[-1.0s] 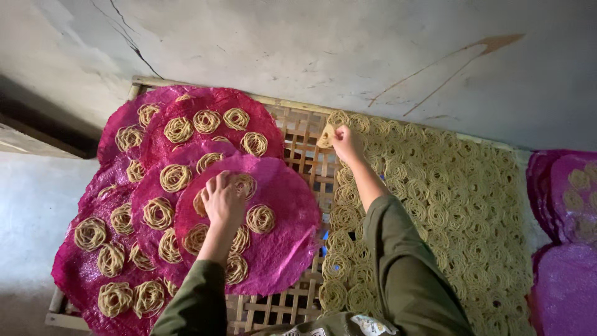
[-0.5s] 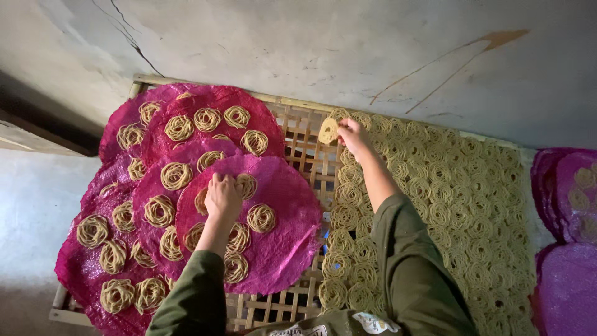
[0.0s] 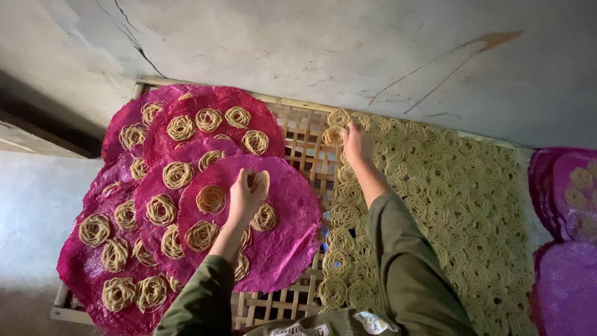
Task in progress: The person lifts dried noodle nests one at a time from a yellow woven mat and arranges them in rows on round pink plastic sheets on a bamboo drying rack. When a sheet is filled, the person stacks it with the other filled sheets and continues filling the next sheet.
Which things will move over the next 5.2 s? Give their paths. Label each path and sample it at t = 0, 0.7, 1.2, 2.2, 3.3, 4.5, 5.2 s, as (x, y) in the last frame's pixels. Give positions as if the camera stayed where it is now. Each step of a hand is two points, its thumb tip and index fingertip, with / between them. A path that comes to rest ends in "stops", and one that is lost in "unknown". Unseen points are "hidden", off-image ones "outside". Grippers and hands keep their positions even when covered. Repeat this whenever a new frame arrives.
round pink plastic sheet: (257, 224) (257, 224) (257, 224) (267, 218) (231, 213) stops
dried noodle nest: (257, 184) (329, 148) stops
dried noodle nest: (263, 217) (262, 216) (288, 211) hidden hidden hidden hidden
dried noodle nest: (211, 199) (211, 199) (211, 199) (248, 207) hidden hidden hidden
dried noodle nest: (243, 237) (243, 237) (243, 237) hidden (259, 254) (331, 203) (327, 209)
dried noodle nest: (240, 267) (240, 267) (240, 267) hidden hidden (270, 261) (301, 249)
left hand: (262, 180)/(255, 178) (256, 220)/(251, 205) (283, 217)/(279, 207) (215, 212)/(215, 201) (253, 255)/(245, 242) (272, 245)/(278, 240) (263, 252)/(266, 236)
right hand: (342, 129)/(348, 124) (332, 148)/(331, 134) (293, 210)/(292, 214) (247, 200)/(248, 199) (266, 237)/(262, 237) (337, 197)/(335, 193) (303, 243)/(302, 243)

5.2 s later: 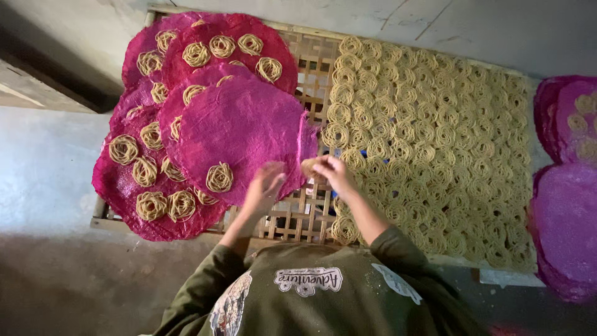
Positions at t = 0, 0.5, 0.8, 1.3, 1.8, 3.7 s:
round pink plastic sheet: (244, 138) (247, 139) (246, 138) (246, 157) (238, 160) (579, 231)
dried noodle nest: (312, 168) (329, 153) hidden hidden hidden hidden
dried noodle nest: (219, 177) (219, 177) (232, 180) (293, 190) (326, 174) hidden
left hand: (276, 174)/(279, 161) (204, 167)/(183, 161) (206, 179)/(207, 178) (200, 201)/(202, 196) (206, 194)/(206, 186) (473, 241)/(474, 222)
right hand: (313, 169)/(312, 171) (326, 153)/(329, 141) (256, 196)/(256, 184) (295, 191)/(290, 184) (325, 182)/(338, 164) outside

